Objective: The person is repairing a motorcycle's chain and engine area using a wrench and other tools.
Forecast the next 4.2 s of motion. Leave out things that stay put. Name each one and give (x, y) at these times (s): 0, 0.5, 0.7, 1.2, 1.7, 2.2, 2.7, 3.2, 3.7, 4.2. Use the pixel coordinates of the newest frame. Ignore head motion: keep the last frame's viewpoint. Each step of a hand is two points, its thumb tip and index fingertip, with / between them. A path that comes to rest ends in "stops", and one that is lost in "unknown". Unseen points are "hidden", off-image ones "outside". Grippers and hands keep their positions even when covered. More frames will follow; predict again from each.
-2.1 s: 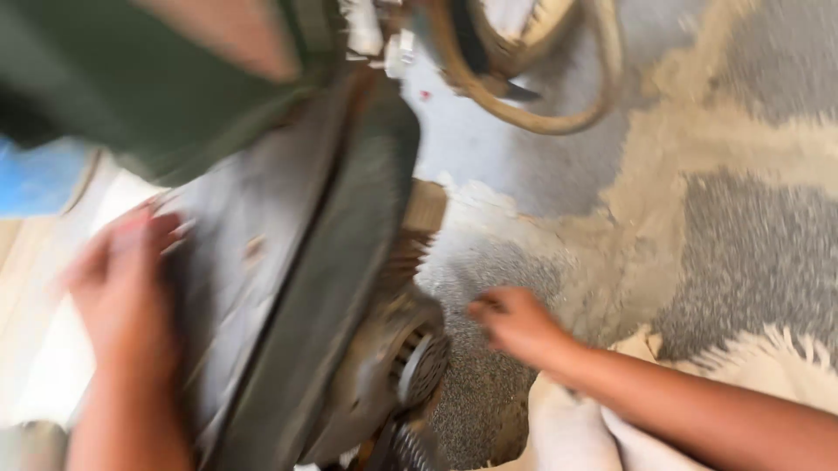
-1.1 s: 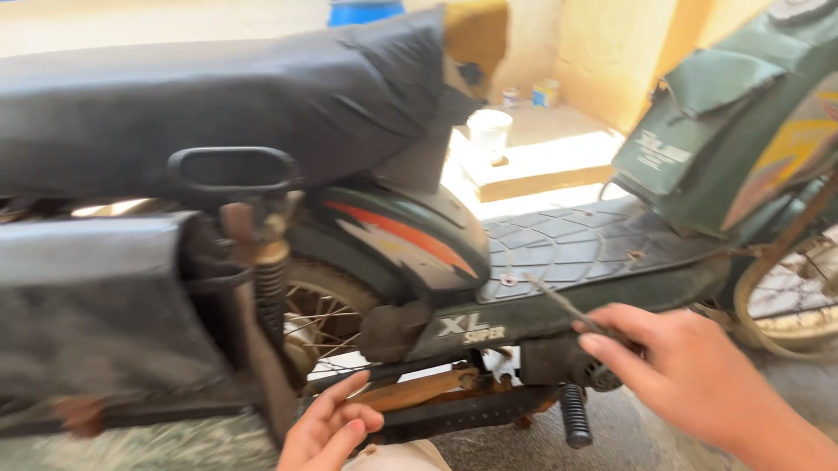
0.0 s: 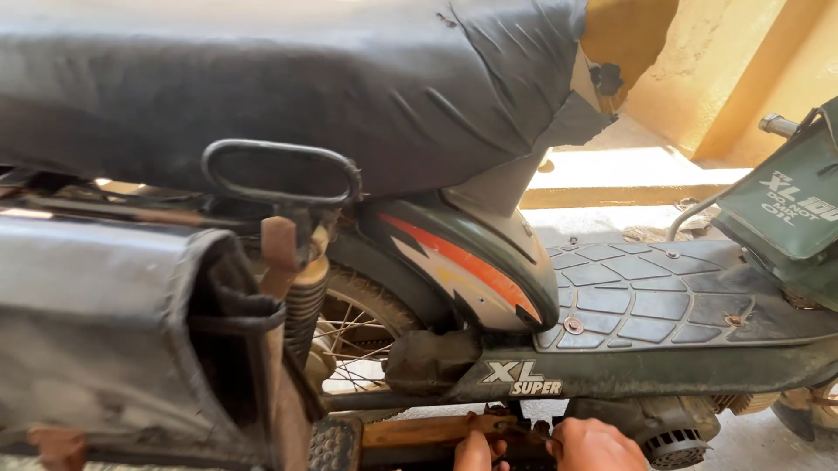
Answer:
thin metal screwdriver: (537, 436) (537, 418) (532, 418) (536, 410) (530, 413) (535, 403) (529, 401) (535, 394) (531, 398) (525, 400)
left hand: (474, 413)/(500, 431) (473, 414)/(498, 438) (475, 412)/(500, 435) (475, 411)/(500, 432) (478, 408)/(503, 431) (447, 410)/(472, 421) (443, 405)/(466, 414) (459, 410)/(477, 415) (477, 404)/(496, 414) (476, 404)/(501, 418)
right hand: (554, 447)/(567, 441) (552, 431)/(560, 421) (547, 432)/(553, 424) (548, 419)/(554, 420) (545, 422)/(551, 424) (551, 411)/(549, 407) (543, 407)/(545, 406) (543, 399)/(549, 396) (548, 407)/(547, 404) (551, 413)/(544, 409)

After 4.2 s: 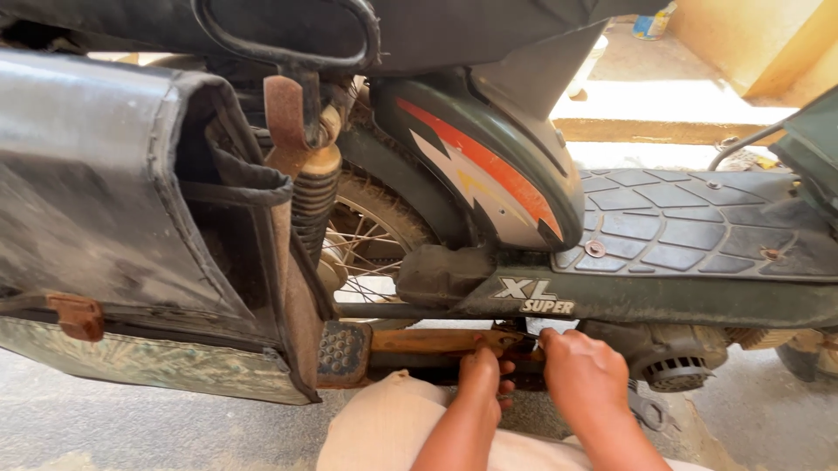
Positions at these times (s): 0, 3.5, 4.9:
left hand: (480, 336)/(503, 352) (477, 359)/(490, 368) (493, 349)/(465, 330)
right hand: (556, 349)/(549, 345) (577, 349)/(557, 342) (565, 346)/(561, 343)

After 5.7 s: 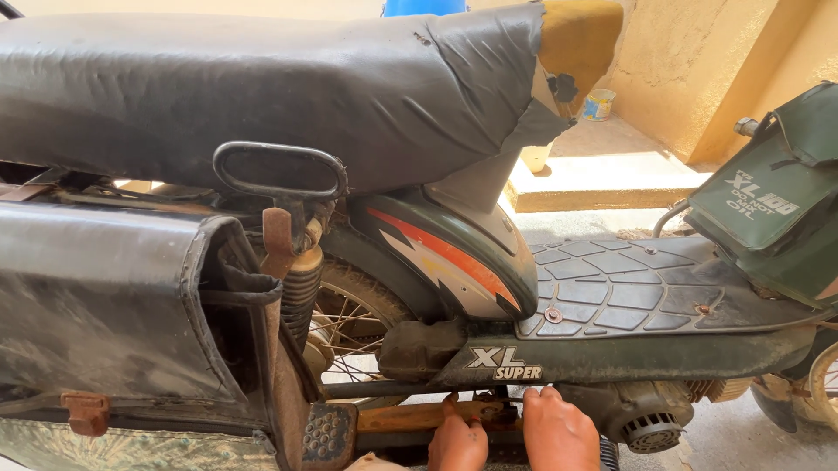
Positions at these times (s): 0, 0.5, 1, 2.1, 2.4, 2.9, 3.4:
thin metal screwdriver: (517, 400) (520, 394) (519, 390) hidden hidden (518, 391) (529, 388)
right hand: (536, 411)/(537, 408) (535, 407)/(539, 404) (539, 400)/(534, 392) (523, 407)/(522, 402) (526, 403)/(524, 399) (536, 406)/(531, 386) (555, 398)/(545, 382)

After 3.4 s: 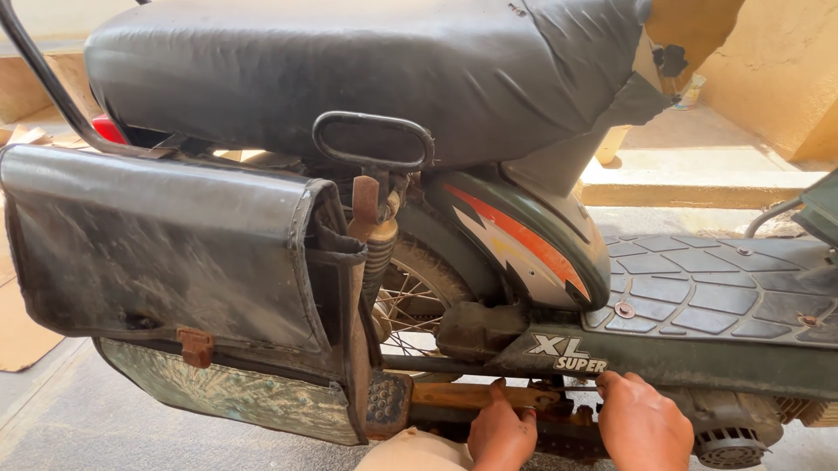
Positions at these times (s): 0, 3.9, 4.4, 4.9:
thin metal screwdriver: (585, 389) hidden hidden (523, 394)
left hand: (531, 415)/(493, 381) (511, 412)/(500, 397) unknown
right hand: (613, 401)/(603, 385) (534, 426)/(539, 423) (597, 355)/(584, 348) (561, 370)/(554, 359)

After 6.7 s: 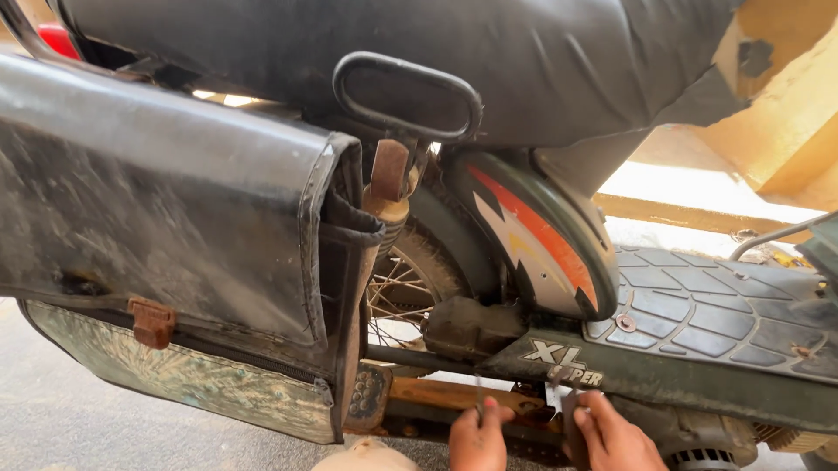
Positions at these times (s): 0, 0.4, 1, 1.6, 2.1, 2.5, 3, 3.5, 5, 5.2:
thin metal screwdriver: (479, 406) (490, 383) (502, 372) (507, 369) (501, 364) (497, 366) (504, 368) (501, 370) (510, 374) (509, 371)
flat dark metal wrench: (574, 421) (552, 395) (548, 382) (552, 386) (546, 388) (543, 394) (552, 384) stops
left hand: (500, 404)/(510, 419) (502, 381)/(505, 387) (519, 380)/(513, 385) (528, 371)/(518, 385) (528, 363)/(516, 380) (520, 365)/(508, 383) (519, 374)/(518, 389) (529, 368)/(524, 388) (526, 367)/(525, 386) (522, 365)/(523, 384)
right hand: (573, 416)/(572, 408) (576, 410)/(567, 393) (564, 398)/(558, 383) (548, 397)/(559, 400) (534, 402)/(547, 401) (549, 402)/(558, 396) (558, 391)/(570, 391) (557, 388)/(571, 383) (560, 395)/(572, 400) (563, 391)/(580, 398)

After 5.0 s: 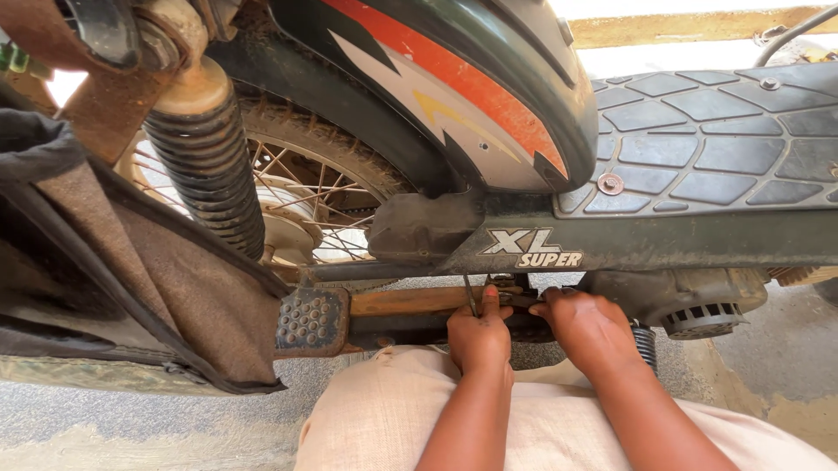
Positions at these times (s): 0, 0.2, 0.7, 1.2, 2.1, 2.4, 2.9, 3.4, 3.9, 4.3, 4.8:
thin metal screwdriver: (471, 300) (470, 297) (452, 296) (404, 305) (303, 324) stops
flat dark metal wrench: (533, 302) (536, 301) (536, 300) (518, 318) (558, 322) (530, 293) (524, 292) (531, 288) (543, 289) stops
left hand: (494, 286)/(497, 304) (491, 284)/(496, 302) (461, 292)/(476, 310) (327, 314)/(314, 309) (387, 332)/(374, 319) (488, 376)/(469, 344) (517, 367)/(487, 309) (523, 355)/(493, 321) (524, 337)/(498, 332) (522, 316)/(515, 318) (513, 309)/(514, 299)
right hand: (539, 308)/(555, 310) (541, 305)/(562, 308) (542, 304)/(570, 305) (511, 335)/(539, 322) (575, 311)/(566, 300) (551, 287)/(547, 279) (536, 285)/(551, 276) (545, 281)/(575, 273) (555, 285)/(592, 283) (564, 291)/(598, 283) (582, 283)/(602, 277)

